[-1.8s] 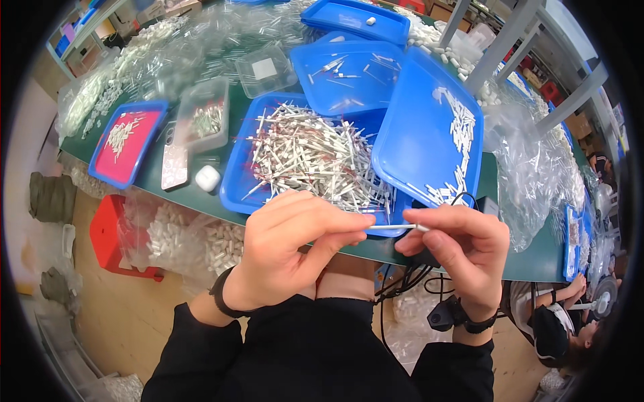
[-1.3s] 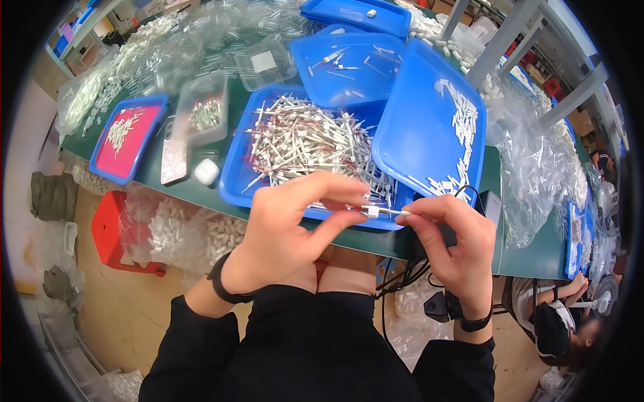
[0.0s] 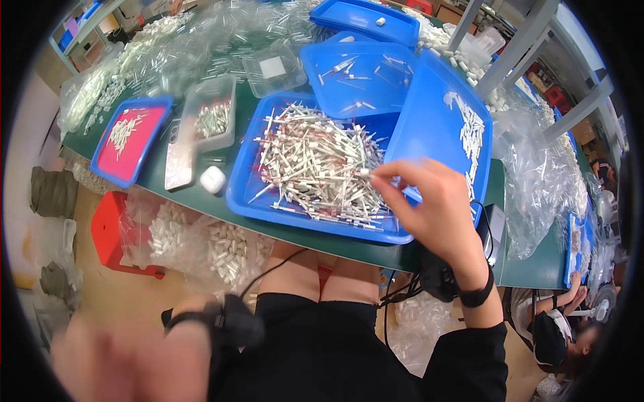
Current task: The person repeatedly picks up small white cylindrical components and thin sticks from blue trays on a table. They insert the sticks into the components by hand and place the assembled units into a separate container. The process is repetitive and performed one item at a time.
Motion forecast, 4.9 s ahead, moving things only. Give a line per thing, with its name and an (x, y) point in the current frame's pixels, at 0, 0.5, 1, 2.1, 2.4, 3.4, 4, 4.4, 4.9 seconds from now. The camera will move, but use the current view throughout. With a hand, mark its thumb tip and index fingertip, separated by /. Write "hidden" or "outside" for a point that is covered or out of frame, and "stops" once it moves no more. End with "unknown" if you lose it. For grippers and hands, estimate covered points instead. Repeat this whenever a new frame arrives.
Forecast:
smartphone in pale pink case: (179, 155) (179, 155) (179, 155) (166, 153) (171, 152) (170, 153) (170, 153) (169, 154) (164, 131)
right hand: (381, 183)/(386, 180) (364, 136)/(369, 136) (373, 140)/(376, 124) (462, 205)/(461, 195) (462, 204)/(461, 194) (445, 217)/(446, 209) stops

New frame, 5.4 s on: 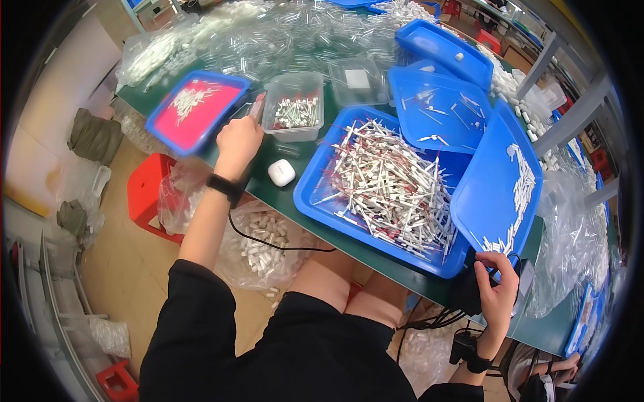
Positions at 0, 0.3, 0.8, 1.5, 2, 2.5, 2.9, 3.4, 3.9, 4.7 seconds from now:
smartphone in pale pink case: (252, 111) (253, 117) (264, 142) stops
thin white stick: hidden hidden hidden hidden (549, 232) (474, 256) (457, 254) (447, 262) (442, 245) hidden
small white cylindrical component with wires: hidden hidden hidden hidden hidden hidden (448, 249) (439, 260) (447, 247) hidden
left hand: (257, 125)/(250, 127) (267, 136)/(257, 134) (265, 99)/(275, 91) (285, 85)/(288, 85) (296, 85)/(308, 80) (439, 243)/(455, 242) (438, 259)/(455, 244) (425, 250)/(444, 250) (427, 241)/(432, 231) (294, 114)/(297, 110)
right hand: (480, 266)/(483, 256) (479, 266)/(483, 257) (505, 265)/(508, 258) (507, 237)/(510, 231) (549, 237)/(545, 231) (489, 267)/(489, 254) (471, 265)/(473, 258) (453, 266)/(460, 260) (442, 258)/(451, 251) (521, 219)/(524, 215)

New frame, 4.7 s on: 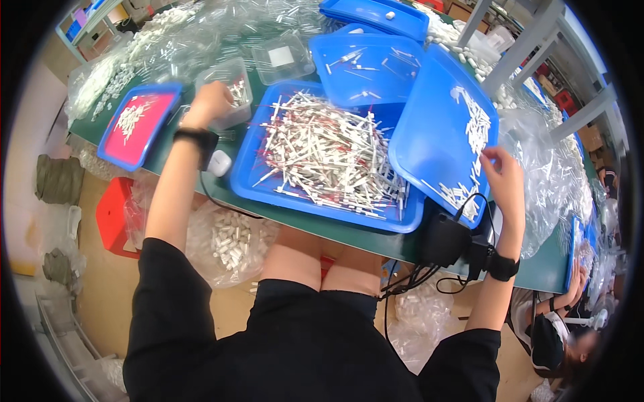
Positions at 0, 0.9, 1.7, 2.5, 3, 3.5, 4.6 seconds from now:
thin white stick: hidden (499, 152) (410, 198) (391, 208) (391, 211) hidden hidden
left hand: (228, 105)/(231, 100) (243, 90)/(259, 83) (378, 202)/(402, 186) (357, 204)/(376, 195) (357, 206)/(371, 200) (232, 85)/(228, 82) (377, 181)/(371, 163)
right hand: (482, 160)/(485, 155) (504, 164)/(497, 157) (424, 202)/(422, 193) (404, 216)/(408, 207) (389, 218)/(395, 192) (476, 178)/(482, 170) (422, 202)/(419, 187)

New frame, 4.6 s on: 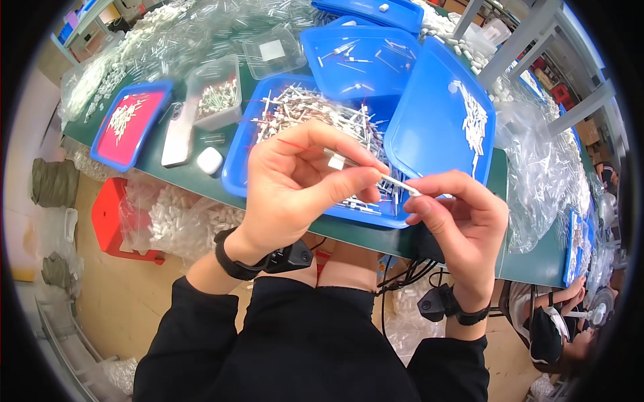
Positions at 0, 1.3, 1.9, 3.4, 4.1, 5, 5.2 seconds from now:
thin white stick: (399, 184) (393, 195) (371, 183) hidden hidden hidden hidden
small white cylindrical component with wires: (336, 161) (373, 194) (364, 181) hidden hidden hidden hidden
thin white stick: hidden hidden hidden (490, 144) (397, 213) (386, 213) (357, 151)
small white cylindrical component with wires: hidden hidden hidden (288, 169) (357, 213) (375, 209) (348, 146)
left hand: (366, 179)/(359, 160) (358, 197)/(374, 187) (353, 187)/(357, 179) (301, 177)/(297, 165) (369, 212)/(363, 202) (366, 214)/(376, 206) (342, 163)/(343, 147)
right hand: (416, 200)/(412, 183) (415, 198)/(417, 193) (381, 200)/(373, 161) (491, 165)/(492, 142) (427, 226)/(442, 203) (386, 217)/(390, 187) (403, 189)/(422, 139)

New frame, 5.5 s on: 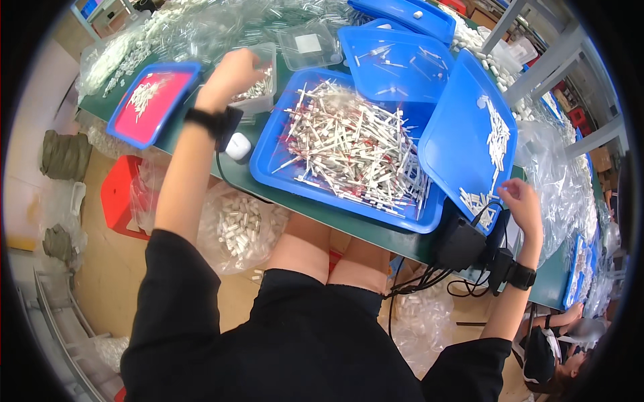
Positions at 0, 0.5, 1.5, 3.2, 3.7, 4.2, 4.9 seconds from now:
thin white stick: hidden hidden (454, 194) (431, 218) hidden hidden hidden
small white cylindrical component with wires: hidden hidden (421, 190) (422, 216) hidden hidden hidden
left hand: (261, 76)/(260, 62) (249, 81)/(250, 76) (401, 185)/(421, 182) (398, 212)/(418, 204) (325, 108)/(324, 82) (258, 72)/(260, 72) (350, 122)/(360, 104)
right hand: (499, 191)/(505, 185) (486, 193)/(490, 188) (476, 208)/(476, 188) (433, 222)/(442, 205) (492, 179)/(501, 159) (487, 196)/(494, 192) (522, 177)/(517, 164)

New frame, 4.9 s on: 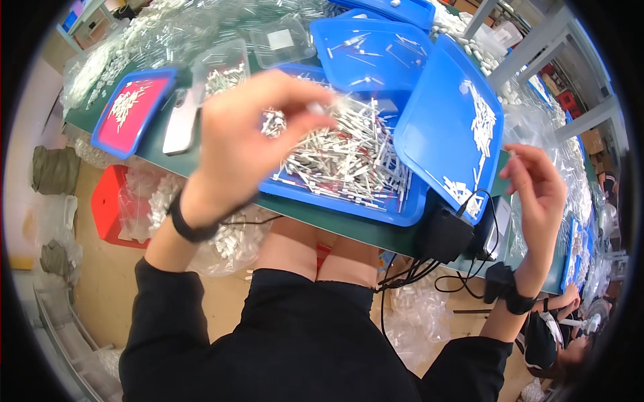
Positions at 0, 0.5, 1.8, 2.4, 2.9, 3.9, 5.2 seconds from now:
thin white stick: (511, 153) (437, 193) (417, 201) (419, 204) hidden hidden hidden
small white cylindrical component with wires: (316, 109) hidden hidden (398, 204) hidden hidden hidden
thin white stick: hidden hidden hidden hidden hidden (500, 167) (419, 201)
left hand: (318, 115)/(325, 95) (394, 190)/(408, 174) (390, 198)/(408, 188) (380, 200)/(396, 192) (273, 74)/(271, 68) (252, 60)/(250, 58) (384, 192)/(378, 167)
right hand: (511, 165)/(506, 151) (462, 204)/(459, 188) (435, 204)/(441, 198) (404, 207)/(417, 192) (487, 166)/(489, 159) (501, 165)/(502, 163) (443, 220)/(438, 201)

